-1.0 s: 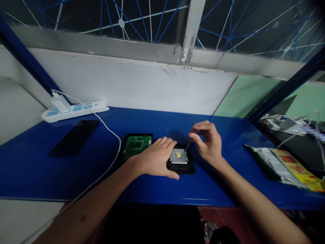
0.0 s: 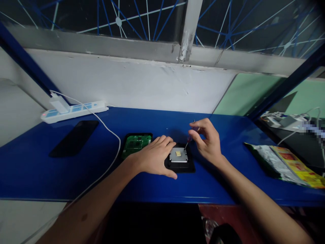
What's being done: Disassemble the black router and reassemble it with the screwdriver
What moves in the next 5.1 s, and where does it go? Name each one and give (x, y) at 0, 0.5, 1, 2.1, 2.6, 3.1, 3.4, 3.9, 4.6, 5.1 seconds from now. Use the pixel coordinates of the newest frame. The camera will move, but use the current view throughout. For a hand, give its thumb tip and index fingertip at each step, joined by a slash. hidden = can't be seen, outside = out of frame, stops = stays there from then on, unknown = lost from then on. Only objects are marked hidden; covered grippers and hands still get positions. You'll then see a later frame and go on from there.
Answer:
right hand: (190, 131)/(190, 126) (195, 131)/(191, 125) (196, 132)/(191, 126) (194, 133)/(197, 118) (203, 129)/(196, 122) (198, 133)/(194, 125) (194, 134)/(193, 126) (203, 129)/(196, 123) (199, 132)/(194, 125) (202, 130)/(197, 120)

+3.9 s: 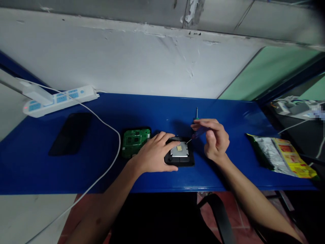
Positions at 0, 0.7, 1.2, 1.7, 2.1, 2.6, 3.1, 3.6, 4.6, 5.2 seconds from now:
purple and red handled screwdriver: (196, 135) (196, 135) (196, 135) (197, 134) (199, 134) (198, 134) (197, 135) (197, 134) (199, 132) (194, 128)
left hand: (176, 168)/(181, 144) (176, 170)/(181, 144) (176, 170)/(181, 144) (176, 170)/(181, 144) (176, 169)/(181, 144) (176, 169)/(181, 144) (177, 169)/(181, 144) (177, 169)/(181, 144) (179, 172)/(180, 140) (176, 133)/(174, 133)
right hand: (208, 132)/(201, 125) (203, 135)/(199, 127) (207, 131)/(202, 122) (206, 129)/(205, 119) (208, 128)/(209, 120) (205, 130)/(203, 123) (204, 131)/(202, 124) (195, 134)/(200, 126) (210, 128)/(210, 117) (203, 125)/(207, 119)

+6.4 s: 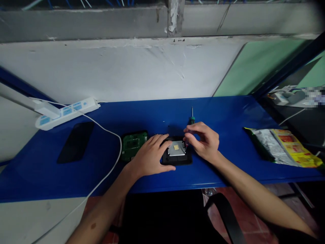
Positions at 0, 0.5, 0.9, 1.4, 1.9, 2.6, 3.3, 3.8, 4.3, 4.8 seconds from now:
purple and red handled screwdriver: (187, 141) (187, 143) (188, 148) (186, 148) stops
right hand: (186, 135)/(187, 129) (190, 138)/(189, 132) (189, 145)/(190, 141) (185, 146)/(189, 140) (194, 152)/(188, 144) (194, 147)/(190, 138) (189, 149)/(188, 140) (191, 149)/(189, 140) (188, 144)/(189, 136) (190, 144)/(190, 138)

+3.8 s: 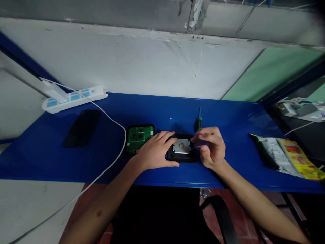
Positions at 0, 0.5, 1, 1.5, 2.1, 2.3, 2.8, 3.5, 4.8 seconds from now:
purple and red handled screwdriver: (197, 144) (195, 145) (196, 144) (198, 144) (199, 146) (199, 145) (199, 145) (199, 143) (201, 139)
right hand: (201, 147)/(200, 138) (197, 142)/(201, 133) (199, 143)/(202, 135) (196, 148)/(199, 137) (208, 143)/(203, 135) (195, 141)/(200, 133) (204, 144)/(200, 135) (199, 143)/(201, 135) (211, 135)/(206, 128)

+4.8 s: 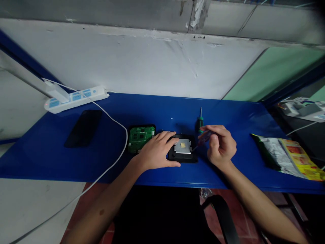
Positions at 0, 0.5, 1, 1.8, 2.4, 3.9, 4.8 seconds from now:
purple and red handled screwdriver: (202, 139) (202, 139) (201, 140) (200, 139) (202, 126) (184, 134) (180, 135)
right hand: (213, 136)/(208, 128) (212, 135)/(208, 128) (210, 138)/(206, 130) (206, 135)/(207, 126) (214, 123)/(217, 119) (188, 129)/(188, 120) (185, 131)/(184, 122)

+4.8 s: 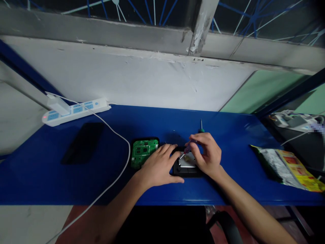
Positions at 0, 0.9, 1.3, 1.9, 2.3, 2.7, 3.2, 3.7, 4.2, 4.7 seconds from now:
right hand: (192, 145)/(192, 137) (184, 150)/(184, 145) (186, 151)/(181, 144) (190, 154)/(182, 147) (184, 155)/(183, 146) (189, 150)/(183, 145) (194, 151)/(185, 146) (184, 154)/(185, 147) (186, 155)/(187, 147) (194, 155)/(187, 144)

